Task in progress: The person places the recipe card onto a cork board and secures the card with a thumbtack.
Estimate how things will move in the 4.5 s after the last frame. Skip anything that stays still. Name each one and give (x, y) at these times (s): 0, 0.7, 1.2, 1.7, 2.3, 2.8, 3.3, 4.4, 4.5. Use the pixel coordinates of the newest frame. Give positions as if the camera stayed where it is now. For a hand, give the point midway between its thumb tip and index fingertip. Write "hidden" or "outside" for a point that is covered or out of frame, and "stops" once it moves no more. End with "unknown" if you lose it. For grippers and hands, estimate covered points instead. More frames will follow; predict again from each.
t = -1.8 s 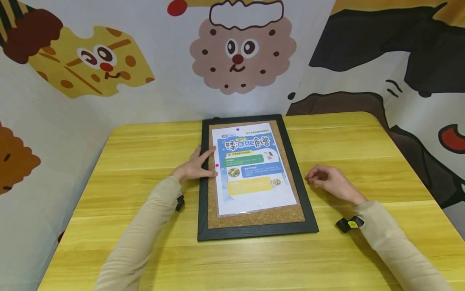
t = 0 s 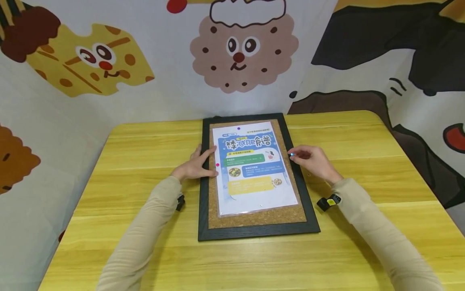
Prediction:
blue thumbtack: (291, 154) (283, 149) (278, 149) stops
right hand: (292, 156) (283, 150) stops

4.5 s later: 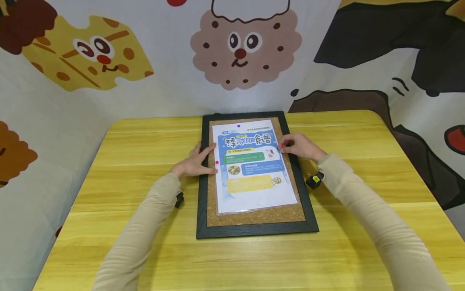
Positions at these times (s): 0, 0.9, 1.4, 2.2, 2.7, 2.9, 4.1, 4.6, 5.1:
right hand: (281, 150) (280, 151) (282, 152) (295, 158) (305, 164) (308, 169) (311, 173) (312, 170) (307, 169)

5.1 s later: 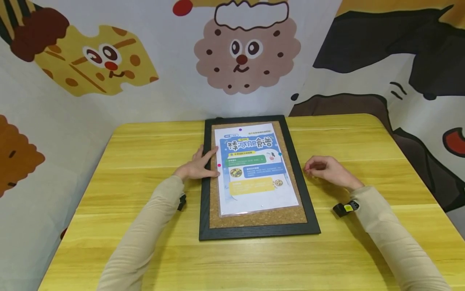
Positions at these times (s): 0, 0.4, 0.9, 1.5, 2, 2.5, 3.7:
white thumbtack: (307, 171) (301, 170) (288, 174) (275, 180) (268, 190) (264, 202) (261, 204)
right hand: (308, 171) (302, 166) (289, 174) (276, 181) (268, 191) (266, 203) (261, 205)

